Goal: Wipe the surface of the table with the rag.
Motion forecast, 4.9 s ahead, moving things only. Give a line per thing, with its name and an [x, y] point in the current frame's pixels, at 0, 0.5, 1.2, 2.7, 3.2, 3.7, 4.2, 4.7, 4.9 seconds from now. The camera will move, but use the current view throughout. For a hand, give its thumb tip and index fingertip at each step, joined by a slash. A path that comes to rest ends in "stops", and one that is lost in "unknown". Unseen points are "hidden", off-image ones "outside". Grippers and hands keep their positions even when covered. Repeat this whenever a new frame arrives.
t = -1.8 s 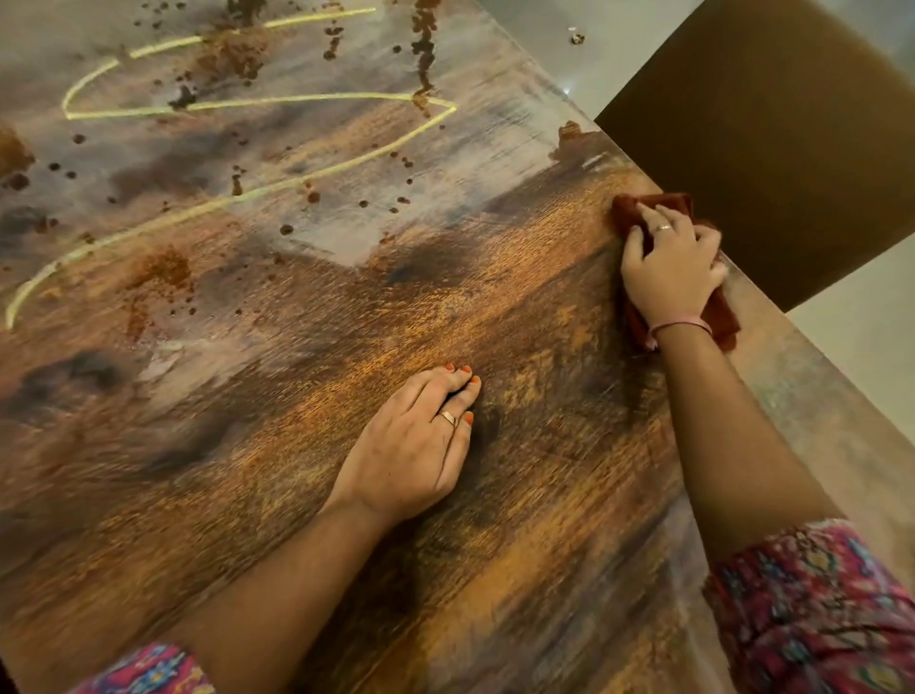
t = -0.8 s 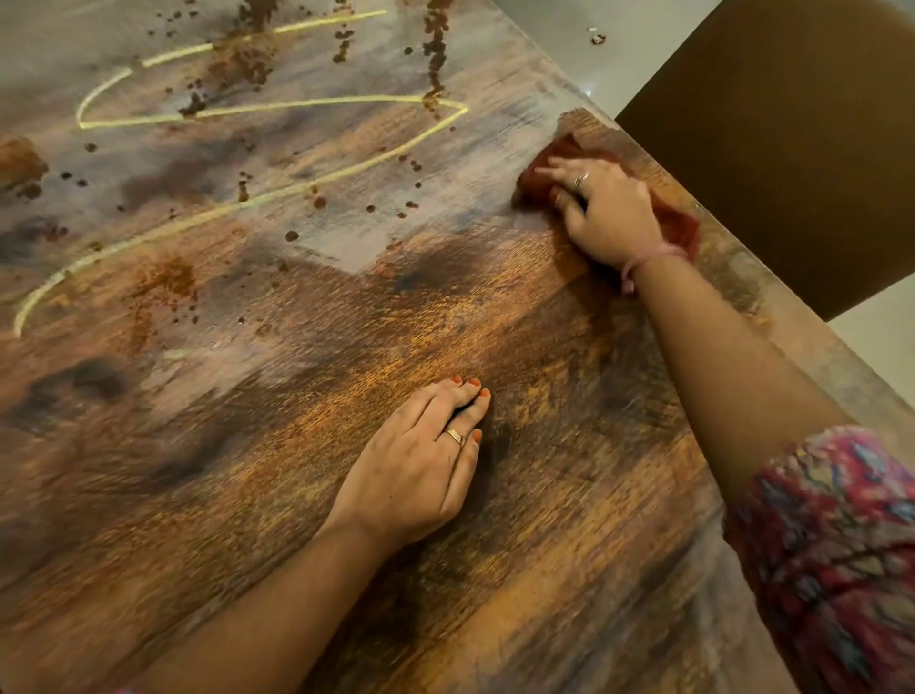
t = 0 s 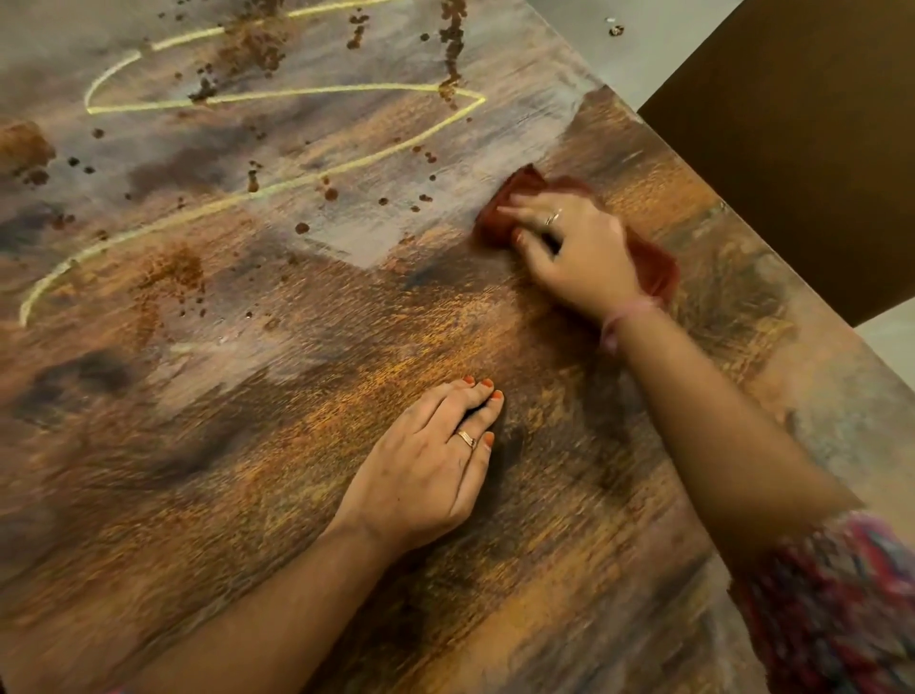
dark red rag: [575, 240] [525, 271] [471, 267] [351, 355] outside [151, 616] [91, 538] outside [116, 341]
left hand: [486, 435]/[487, 399] [487, 433]/[487, 398] [486, 433]/[485, 397] [9, 591]/[23, 604] outside outside outside outside outside
right hand: [521, 229]/[502, 200] [450, 287]/[430, 254] [406, 273]/[380, 245] [289, 334]/[281, 283] outside [94, 563]/[111, 494] [45, 482]/[84, 424] outside/[21, 288] [92, 272]/[161, 252]

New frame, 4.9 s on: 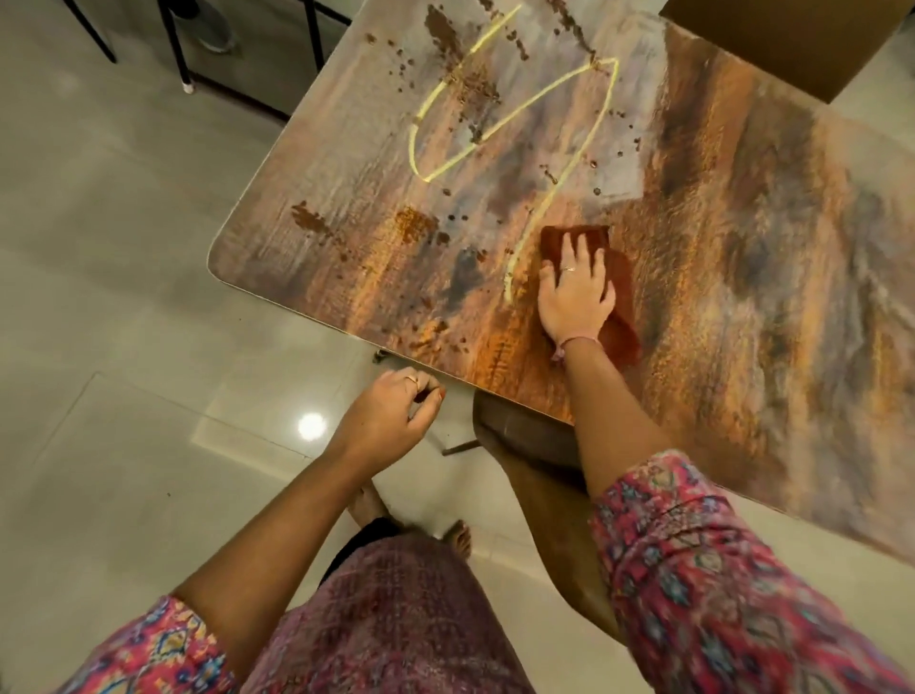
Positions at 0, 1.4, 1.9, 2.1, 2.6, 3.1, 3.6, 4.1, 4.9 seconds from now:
dark red rag: [589, 293] [388, 324] [431, 285] [497, 256] [488, 248] [496, 212] [585, 234] [622, 224] [524, 172]
left hand: [440, 389]/[434, 399] [367, 362]/[404, 352] [380, 358]/[398, 357] [399, 364]/[417, 361] [476, 392]/[475, 389] [494, 312]/[506, 305] [497, 308]/[511, 304] stops
right hand: [551, 265]/[567, 237] [359, 335]/[356, 289] [411, 288]/[401, 249] [478, 263]/[461, 232] [449, 266]/[431, 249] [457, 230]/[437, 215] [562, 224]/[561, 200] [609, 202]/[618, 184] [497, 175]/[477, 164]

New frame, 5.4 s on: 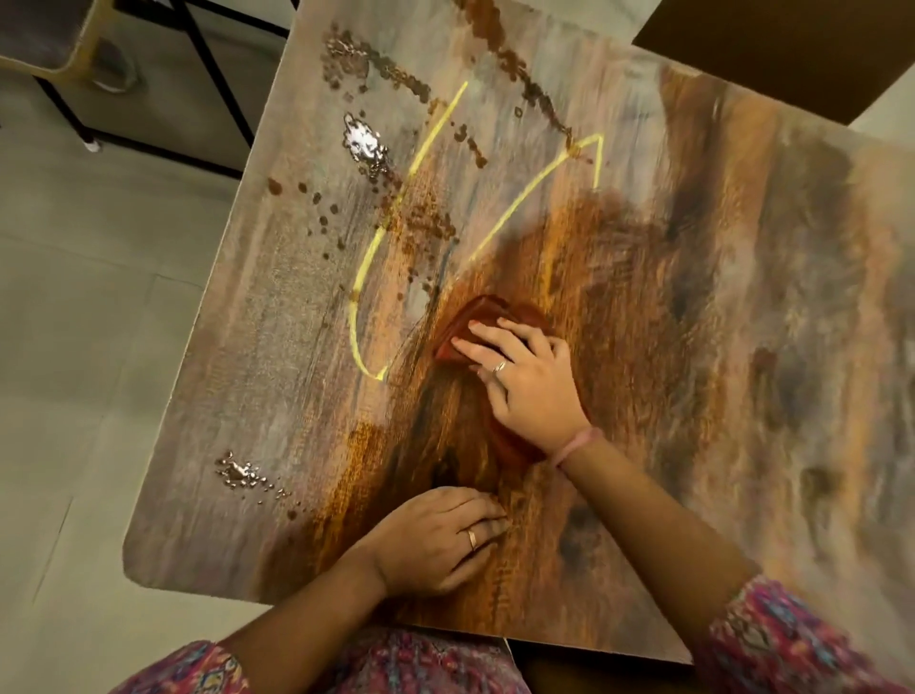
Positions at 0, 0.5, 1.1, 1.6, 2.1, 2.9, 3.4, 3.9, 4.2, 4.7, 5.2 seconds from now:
dark red rag: [506, 372] [594, 304] [647, 266] [661, 151] [632, 154] [652, 136] [645, 112] [637, 251] [639, 308] [648, 138] [665, 137]
left hand: [495, 548]/[508, 525] [539, 402]/[546, 374] [542, 397]/[544, 367] [545, 399]/[545, 366] [543, 400]/[546, 364] [543, 403]/[547, 368] [542, 405]/[545, 370] [546, 402]/[548, 370] [565, 368]/[567, 348] [560, 274]/[554, 248] [563, 272]/[554, 250]
right hand: [480, 369]/[455, 343] [568, 302]/[551, 265] [636, 256]/[621, 214] [643, 133]/[635, 96] [626, 127]/[614, 99] [630, 112]/[624, 84] [641, 79]/[631, 52] [617, 226]/[616, 197] [610, 283]/[618, 248] [630, 109]/[628, 79] [649, 110]/[643, 83]

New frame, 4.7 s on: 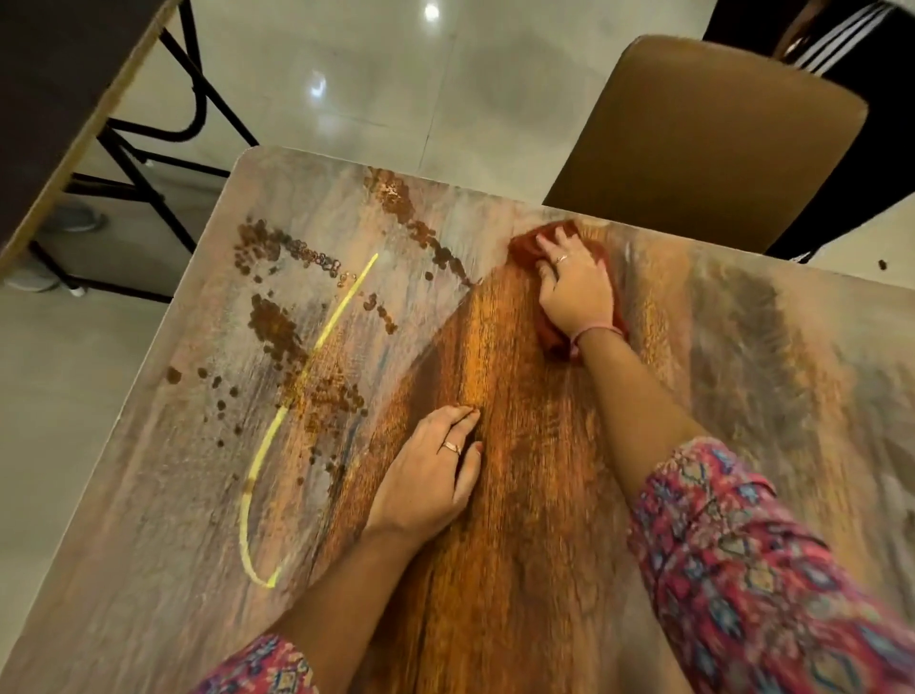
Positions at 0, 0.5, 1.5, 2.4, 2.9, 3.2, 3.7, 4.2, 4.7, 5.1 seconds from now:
dark red rag: [566, 286] [583, 285] [549, 237] [506, 237] [490, 308] [471, 225] [500, 358] [476, 240] [488, 261] [499, 275]
right hand: [543, 264]/[539, 236] [561, 263]/[553, 237] [528, 202]/[528, 184] [479, 212]/[475, 182] [471, 289]/[445, 267] [453, 194]/[436, 176] [466, 345]/[435, 322] [467, 222]/[443, 192] [478, 240]/[456, 212] [489, 254]/[466, 220]

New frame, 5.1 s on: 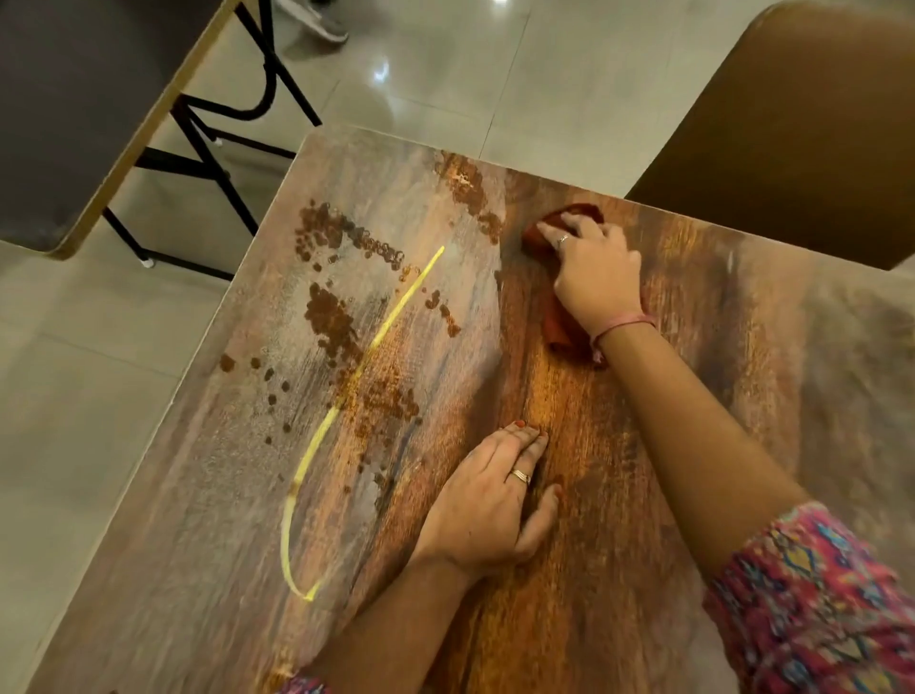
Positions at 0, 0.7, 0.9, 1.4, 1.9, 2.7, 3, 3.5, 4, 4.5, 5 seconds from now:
dark red rag: [578, 280] [536, 337] [515, 269] [552, 355] [515, 250] [519, 411] [527, 442] [524, 575] [520, 639] outside outside
left hand: [557, 486]/[543, 440] [558, 491]/[543, 442] [559, 493]/[544, 440] [558, 493]/[544, 443] [558, 490]/[543, 437] [483, 616]/[494, 565] outside/[511, 676] outside outside outside outside
right hand: [570, 256]/[546, 215] [514, 309]/[475, 281] [505, 235]/[475, 213] [531, 330]/[486, 305] [495, 224]/[468, 205] [467, 393]/[447, 363] [487, 403]/[470, 382] [479, 561]/[448, 548] [468, 612]/[440, 587] outside outside

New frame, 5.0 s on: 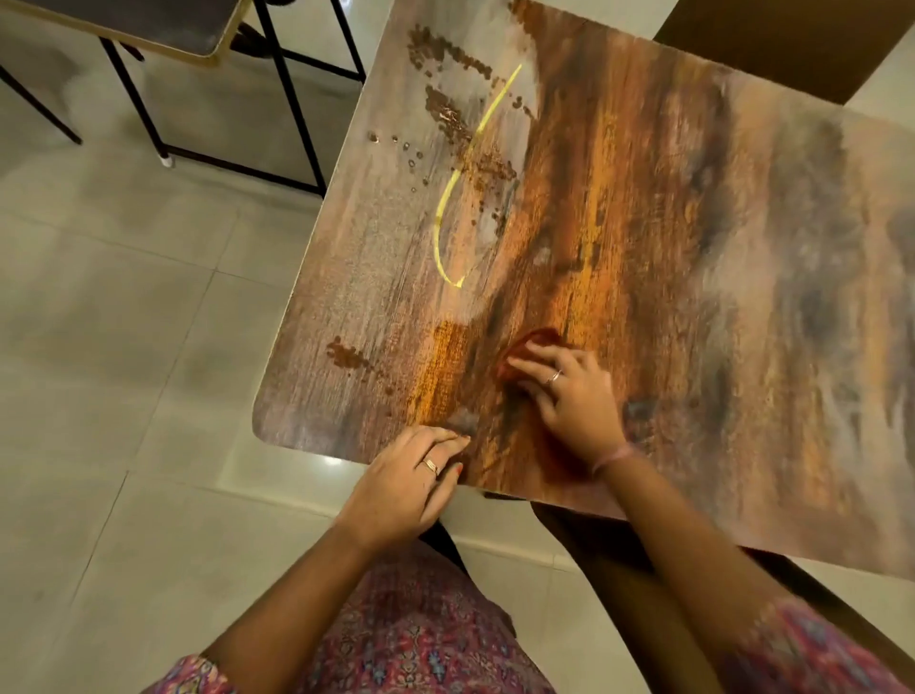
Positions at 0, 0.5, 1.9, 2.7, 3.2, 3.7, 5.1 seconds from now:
dark red rag: [558, 402] [470, 496] [423, 404] [314, 318] [361, 332] [312, 427] [415, 329]
left hand: [459, 463]/[465, 438] [326, 450]/[323, 423] [279, 372]/[304, 378] [285, 366]/[322, 381] [285, 332]/[329, 354] [283, 292]/[340, 327] [300, 254]/[309, 300]
right hand: [531, 380]/[515, 356] [440, 477]/[423, 446] [434, 356]/[446, 333] [298, 274]/[304, 254] [358, 290]/[359, 264] [299, 399]/[288, 374] [402, 304]/[401, 274]

